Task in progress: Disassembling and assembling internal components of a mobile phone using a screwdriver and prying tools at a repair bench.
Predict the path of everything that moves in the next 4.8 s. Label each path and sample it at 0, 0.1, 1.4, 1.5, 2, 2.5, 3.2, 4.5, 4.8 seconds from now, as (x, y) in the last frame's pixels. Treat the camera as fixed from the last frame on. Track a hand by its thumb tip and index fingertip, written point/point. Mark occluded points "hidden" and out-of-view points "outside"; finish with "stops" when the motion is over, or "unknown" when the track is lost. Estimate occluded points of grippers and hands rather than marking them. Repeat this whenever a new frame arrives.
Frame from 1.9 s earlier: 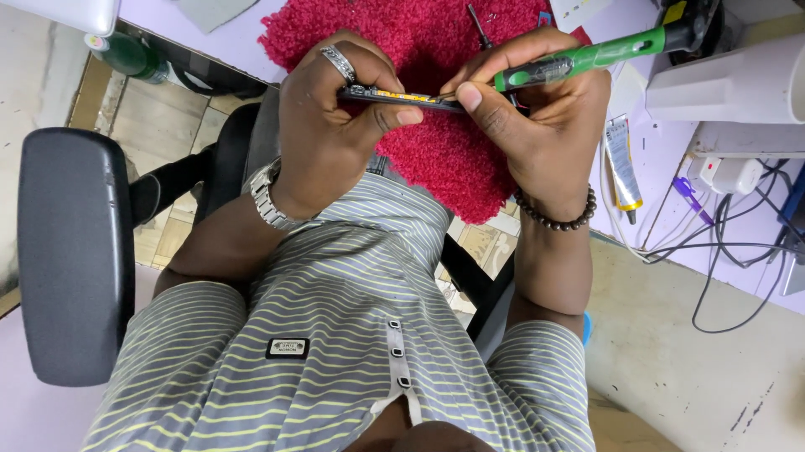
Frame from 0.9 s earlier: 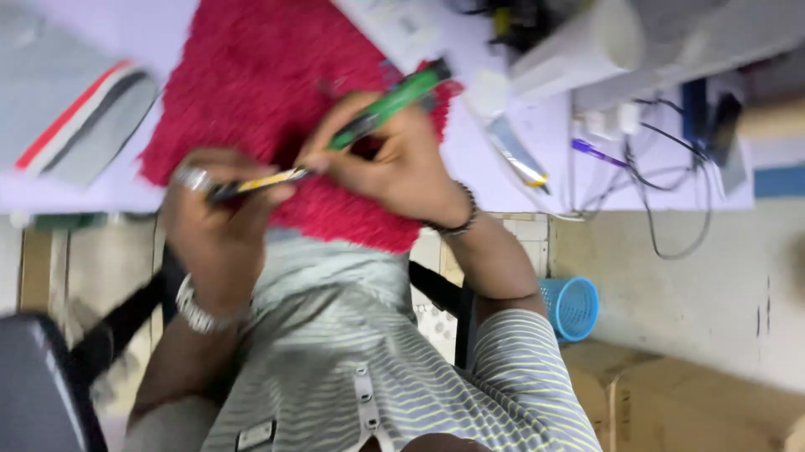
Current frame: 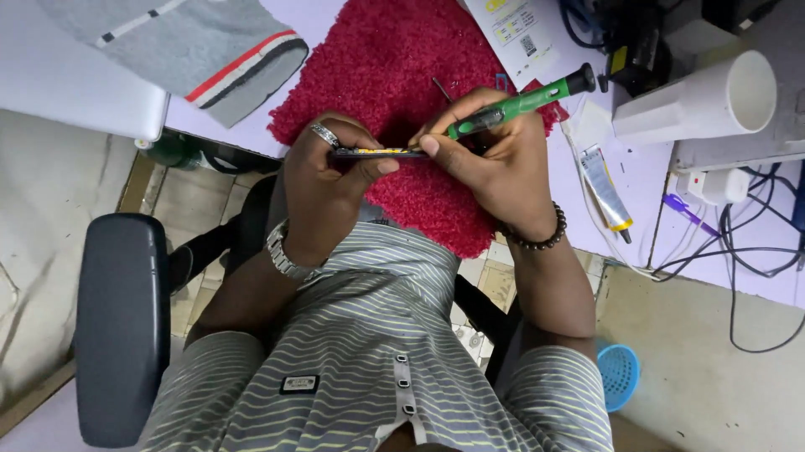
opened black smartphone: (392, 153) (394, 153) (403, 151) (405, 151) (405, 150) (406, 149) (412, 149) (391, 153) (378, 154)
green-handled screwdriver: (509, 109) (510, 110) (502, 81) (502, 80) (503, 77) (505, 76) (698, 308) (710, 382) (678, 288)
left hand: (399, 159)/(368, 151) (398, 157)/(370, 150) (393, 141)/(364, 132) (395, 141)/(365, 128) (395, 138)/(365, 129) (393, 134)/(363, 125) (393, 138)/(364, 126) (377, 192)/(356, 180) (337, 153)/(313, 142)
right hand: (418, 139)/(430, 133) (418, 139)/(429, 134) (413, 114)/(423, 118) (414, 112)/(426, 115) (424, 106)/(438, 100) (427, 99)/(438, 96) (673, 322)/(577, 275) (621, 323)/(595, 318) (603, 236)/(592, 227)

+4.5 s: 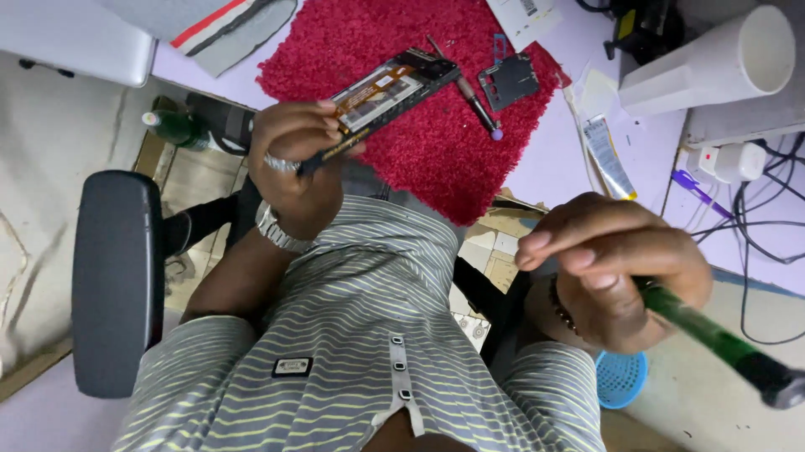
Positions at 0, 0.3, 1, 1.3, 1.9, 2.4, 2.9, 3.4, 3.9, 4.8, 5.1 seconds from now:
opened black smartphone: (377, 107) (361, 103) (420, 161) (409, 153) (407, 134) (386, 128) (388, 131) (404, 132) (408, 132) (388, 146) (388, 149)
green-handled screwdriver: (686, 320) (661, 231) (574, 95) (520, 93) (538, 83) (427, 151) (377, 151) (454, 101) (465, 108) (382, 118) (383, 123)
black plastic motherboard cover: (508, 82) (508, 82) (508, 82) (508, 72) (524, 42) (384, 100) (333, 99) (354, 106) (364, 101) (345, 81) (345, 84)
left hand: (363, 148)/(341, 134) (317, 98)/(296, 91) (402, 175)/(394, 190) (379, 172)/(377, 170) (377, 172)/(353, 155) (361, 165)/(332, 146) (343, 150)/(332, 143) (378, 176)/(358, 153) (374, 141)/(370, 141) (369, 144)/(369, 146) (373, 150)/(370, 146)
right hand: (597, 264)/(572, 262) (584, 180)/(575, 173) (555, 95)/(569, 93) (484, 109)/(534, 51) (519, 90)/(576, 12) (415, 159)/(414, 88) (361, 156)/(358, 100) (427, 99)/(431, 86) (463, 98)/(436, 86) (391, 105)/(362, 87) (387, 109)/(359, 87)

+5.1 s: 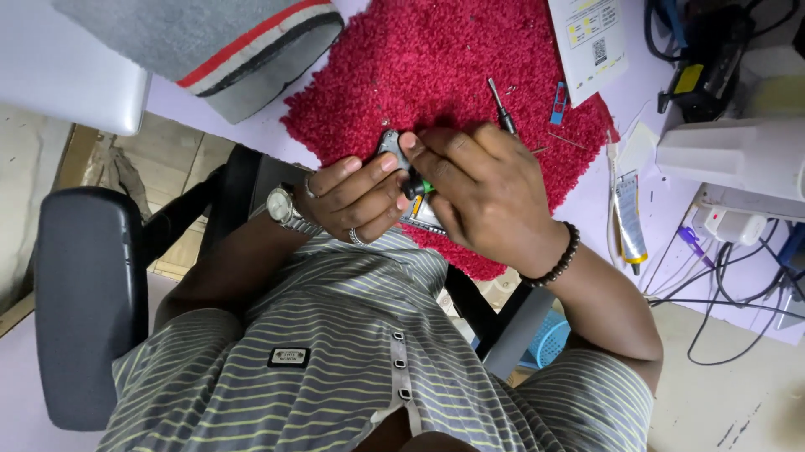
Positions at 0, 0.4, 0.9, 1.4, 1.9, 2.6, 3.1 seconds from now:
opened black smartphone: (424, 211) (437, 201) (430, 200) (422, 205) (405, 254) (455, 313) (464, 324)
green-handled screwdriver: (425, 187) (454, 177) (465, 202) (451, 207) (453, 293) (510, 381) (530, 379)
black plastic motherboard cover: (394, 151) (406, 162) (395, 183) (387, 185) (379, 245) hidden hidden
left hand: (402, 199)/(402, 200) (405, 203)/(406, 201) (379, 250)/(365, 197) (388, 230)/(328, 186) (383, 264)/(371, 236) (416, 275)/(428, 280) (433, 318)/(430, 288)
right hand: (432, 170)/(402, 141) (460, 170)/(431, 137) (427, 242)/(477, 151) (416, 244)/(454, 174) (408, 277)/(475, 250) (469, 354)/(476, 329) (476, 351)/(489, 324)

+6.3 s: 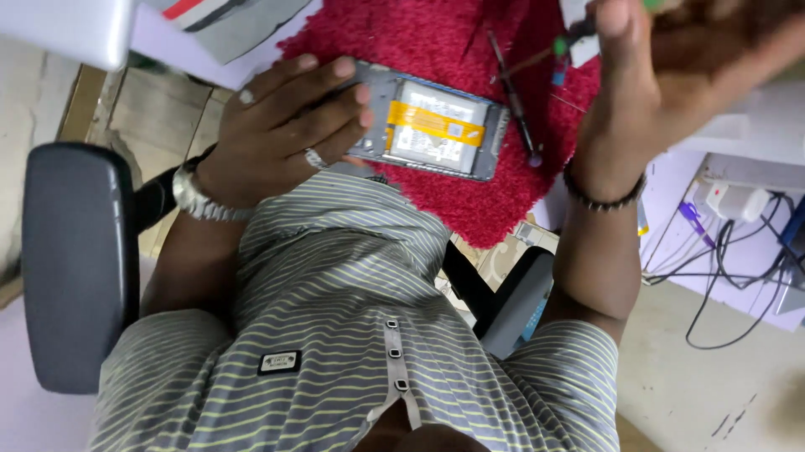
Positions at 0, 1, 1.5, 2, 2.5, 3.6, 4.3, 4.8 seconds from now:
opened black smartphone: (420, 121) (394, 108) (392, 108) (384, 106) (396, 105) stops
green-handled screwdriver: (579, 34) (463, 96) (406, 149) (426, 144) (433, 154) (432, 136) (440, 138) (443, 144)
black plastic motherboard cover: (372, 107) (368, 96) stops
left hand: (375, 165)/(371, 117) (368, 117)/(366, 108) (361, 138)/(365, 108) (367, 152)/(366, 106) (369, 133)/(368, 102) (363, 109)/(366, 105) (369, 111)/(362, 105) (370, 106)/(365, 105)
right hand: (587, 8)/outside (427, 122)/(538, 64) (379, 177)/(443, 147) (398, 174)/(438, 144) (406, 166)/(416, 160) (398, 158)/(419, 111) (384, 162)/(411, 129) (392, 163)/(417, 127)

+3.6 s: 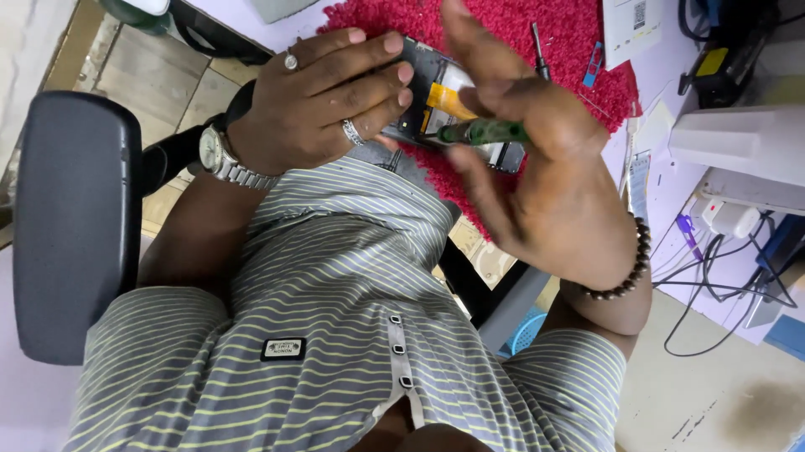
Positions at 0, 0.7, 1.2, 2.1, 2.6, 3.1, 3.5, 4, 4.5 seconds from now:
opened black smartphone: (438, 100) (439, 98) (441, 96) (443, 97) (460, 106) stops
green-handled screwdriver: (484, 131) (490, 133) (492, 139) (494, 130) (553, 78) (595, 42) (621, 20) (609, 22) (620, 22)
left hand: (405, 97)/(408, 93) (411, 99)/(404, 93) (412, 95)/(407, 93) (409, 90)/(407, 93) (411, 152)/(414, 100) (397, 98)/(412, 98) (409, 139)/(413, 97) (413, 148)/(414, 98) (412, 145)/(416, 99)
right hand: (445, 149)/(476, 104) (430, 152)/(459, 121) (438, 154)/(466, 120) (441, 153)/(512, 121) (601, 64)/(651, 57) unknown

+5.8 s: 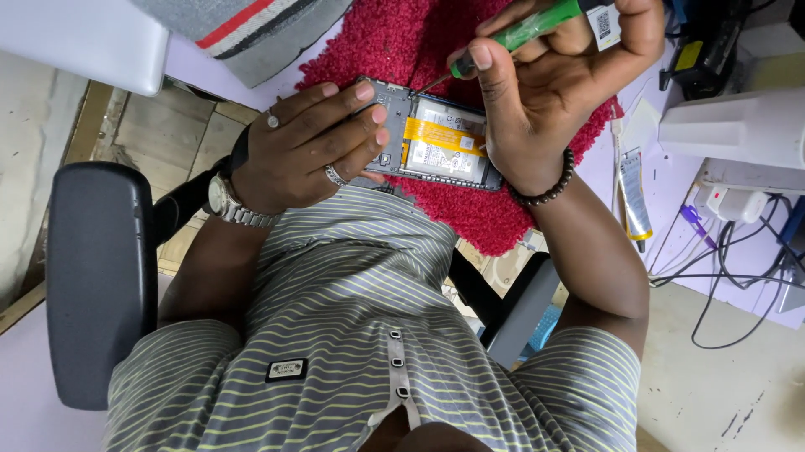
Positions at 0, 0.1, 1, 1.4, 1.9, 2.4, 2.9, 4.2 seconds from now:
green-handled screwdriver: (518, 35) (518, 34) (515, 46) (486, 83) (475, 85) (485, 66) (466, 83) (475, 48)
left hand: (386, 143)/(387, 135) (393, 157)/(388, 135) (392, 155)/(387, 134) (396, 169)/(386, 135) (389, 151)/(387, 136) (395, 175)/(385, 135) stops
right hand: (482, 35)/outside (482, 36)/outside (466, 55)/(599, 12) (439, 100)/(509, 69) (434, 97)/(462, 31) (444, 97)/(491, 40) (441, 100)/(471, 54) (430, 72)/(484, 15)

